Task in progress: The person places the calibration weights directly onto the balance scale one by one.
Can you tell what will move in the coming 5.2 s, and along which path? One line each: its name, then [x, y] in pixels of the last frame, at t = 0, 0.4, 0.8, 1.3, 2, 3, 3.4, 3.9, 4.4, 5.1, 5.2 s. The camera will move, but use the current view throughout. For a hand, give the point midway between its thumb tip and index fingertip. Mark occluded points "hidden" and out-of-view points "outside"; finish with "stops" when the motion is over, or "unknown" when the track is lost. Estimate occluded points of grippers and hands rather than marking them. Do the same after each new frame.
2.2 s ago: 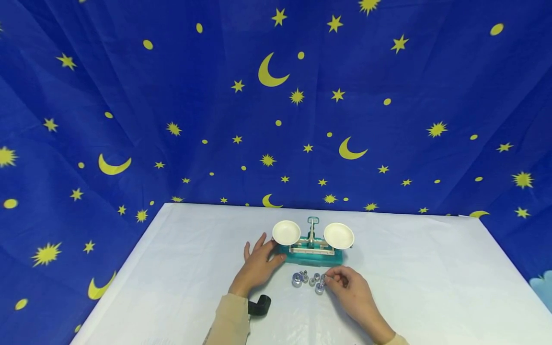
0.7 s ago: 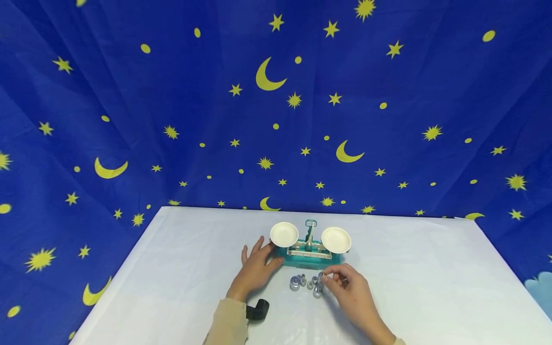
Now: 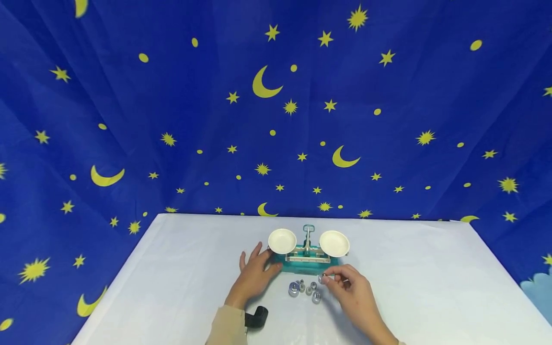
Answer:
small silver calibration weight: [322, 279] [322, 272] [321, 267] [321, 257] [323, 247] [333, 238] stops
right hand: [321, 277] [320, 271] [319, 266] [320, 256] [323, 243] [332, 236] stops

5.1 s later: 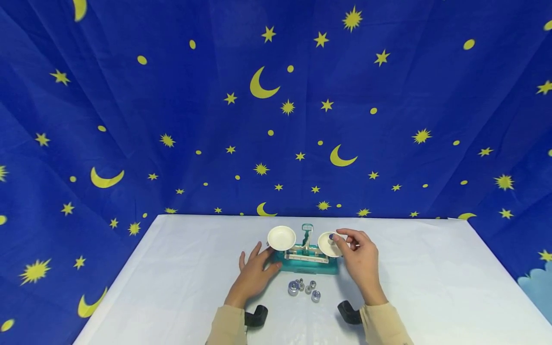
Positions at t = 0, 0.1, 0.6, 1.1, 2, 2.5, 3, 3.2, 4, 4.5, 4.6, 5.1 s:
right hand: [335, 235] [335, 236] [332, 240] [330, 244] [320, 253] [314, 264] [313, 272] [310, 279] [310, 290] [311, 294] stops

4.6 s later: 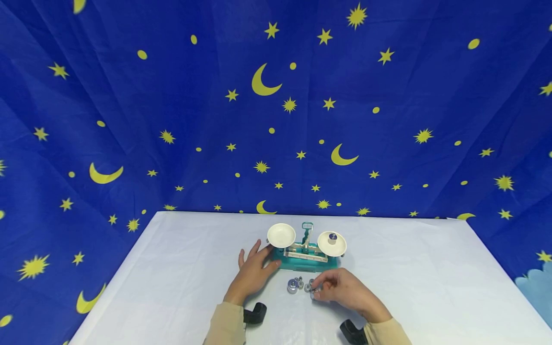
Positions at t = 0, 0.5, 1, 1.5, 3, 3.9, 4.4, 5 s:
small silver calibration weight: [315, 294] [315, 294] [314, 294] [313, 291] [313, 281] [317, 272] [322, 263] [326, 257]
right hand: [310, 293] [312, 295] [312, 293] [310, 290] [311, 280] [316, 269] [320, 261] [326, 255]

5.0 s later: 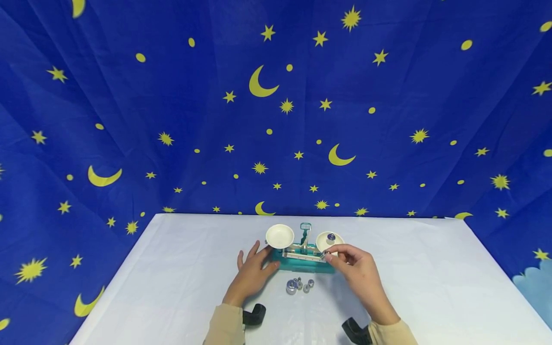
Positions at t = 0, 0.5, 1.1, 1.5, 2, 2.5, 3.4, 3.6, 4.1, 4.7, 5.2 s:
small silver calibration weight: [324, 257] [329, 252] [333, 249] [334, 249] [336, 249] [337, 248] [337, 248] stops
right hand: [324, 255] [329, 250] [334, 248] [336, 247] stops

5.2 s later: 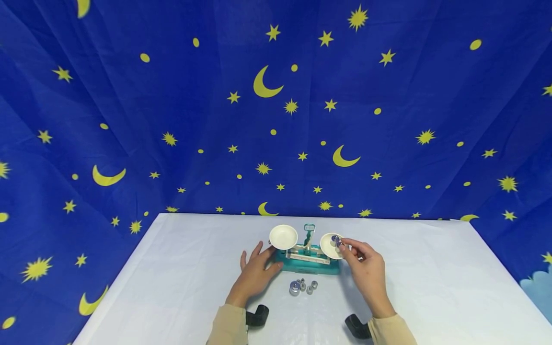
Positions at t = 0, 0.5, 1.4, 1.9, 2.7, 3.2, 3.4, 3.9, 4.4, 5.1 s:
right hand: [340, 245] [338, 245] [330, 250] [322, 257] [315, 268] [312, 276] [312, 278] [311, 281] stops

